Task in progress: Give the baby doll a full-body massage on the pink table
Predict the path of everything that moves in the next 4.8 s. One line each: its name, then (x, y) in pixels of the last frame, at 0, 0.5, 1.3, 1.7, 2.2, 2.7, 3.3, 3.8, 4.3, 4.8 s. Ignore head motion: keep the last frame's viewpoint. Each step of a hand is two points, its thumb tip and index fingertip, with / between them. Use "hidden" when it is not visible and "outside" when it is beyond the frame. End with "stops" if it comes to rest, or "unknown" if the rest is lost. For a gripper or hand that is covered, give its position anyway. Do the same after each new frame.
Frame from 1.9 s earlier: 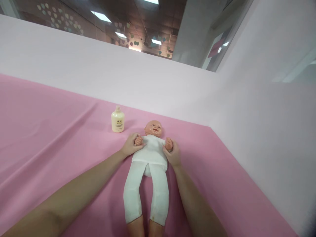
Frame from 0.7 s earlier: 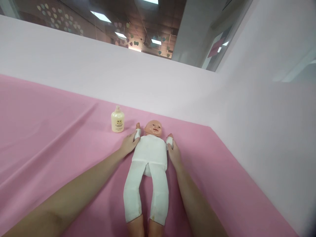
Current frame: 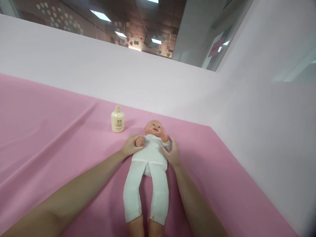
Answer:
left hand: (145, 144)/(144, 140) (145, 144)/(144, 140) (142, 137)/(140, 133) (139, 136)/(138, 127) (137, 134)/(135, 128) (137, 135)/(139, 133) (137, 135)/(138, 130) (140, 136)/(137, 129) (141, 138)/(139, 130) (141, 138)/(140, 130)
right hand: (162, 145)/(167, 136) (162, 146)/(163, 143) (166, 142)/(172, 133) (166, 142)/(175, 134) unknown

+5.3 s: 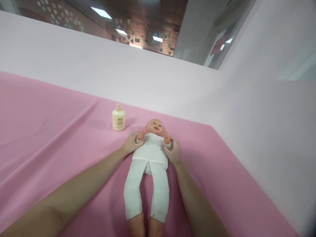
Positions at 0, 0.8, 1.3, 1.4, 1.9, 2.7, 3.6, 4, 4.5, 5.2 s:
left hand: (145, 139)/(144, 135) (143, 136)/(143, 129) (139, 134)/(136, 126) (139, 134)/(137, 127) (140, 136)/(136, 124) (145, 142)/(145, 138) (138, 133)/(141, 127) (141, 135)/(137, 122) (145, 141)/(147, 137) (141, 132)/(142, 125)
right hand: (165, 144)/(167, 139) (166, 141)/(172, 132) (169, 142)/(173, 132) (169, 142)/(172, 133) (167, 141)/(176, 133) (165, 142)/(165, 139) (169, 140)/(169, 134) (167, 140)/(174, 131) (164, 142)/(165, 137) (168, 142)/(168, 135)

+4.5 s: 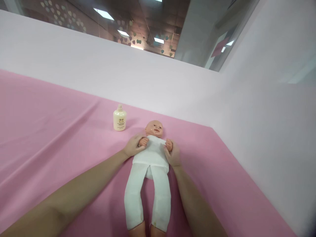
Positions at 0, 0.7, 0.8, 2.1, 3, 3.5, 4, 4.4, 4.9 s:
left hand: (145, 144)/(147, 139) (141, 134)/(143, 127) (142, 134)/(143, 129) (131, 128)/(131, 127) unknown
right hand: (165, 145)/(166, 140) (169, 144)/(169, 137) (169, 144)/(169, 137) (180, 141)/(184, 136) (184, 158)/(189, 152) (166, 205)/(157, 214) (172, 225)/(155, 224) (170, 161)/(160, 164) (167, 172)/(157, 173)

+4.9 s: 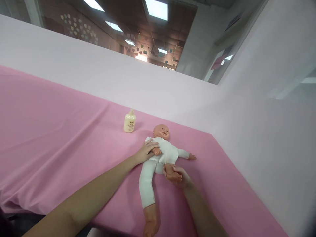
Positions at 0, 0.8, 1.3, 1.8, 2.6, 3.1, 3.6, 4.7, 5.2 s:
left hand: (155, 153)/(159, 148) (150, 144)/(151, 140) (131, 132)/(131, 131) (142, 137)/(141, 133) (148, 141)/(148, 137) (134, 132)/(135, 133) (148, 140)/(146, 136) (143, 136)/(141, 133) (134, 132)/(134, 132)
right hand: (173, 166)/(164, 168) (179, 188)/(165, 188) unknown

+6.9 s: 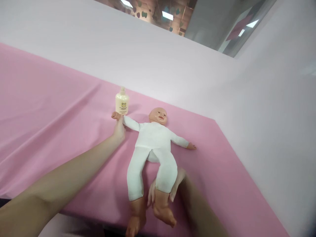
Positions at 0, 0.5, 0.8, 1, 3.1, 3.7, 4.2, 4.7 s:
left hand: (123, 115)/(124, 114) (122, 115)/(124, 113) (134, 119)/(132, 113) (146, 133)/(147, 126) (148, 138)/(152, 132) (147, 134)/(149, 128) (124, 115)/(122, 112) (137, 122)/(137, 118)

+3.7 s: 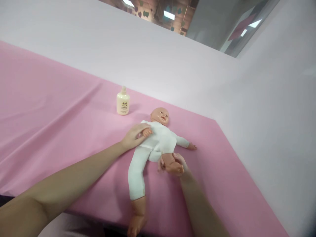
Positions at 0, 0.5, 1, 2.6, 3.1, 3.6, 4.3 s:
left hand: (148, 134)/(150, 128) (124, 115)/(123, 112) (138, 121)/(137, 117) (123, 116)/(126, 116) (135, 121)/(139, 123) (145, 127)/(148, 130) (149, 138)/(146, 132)

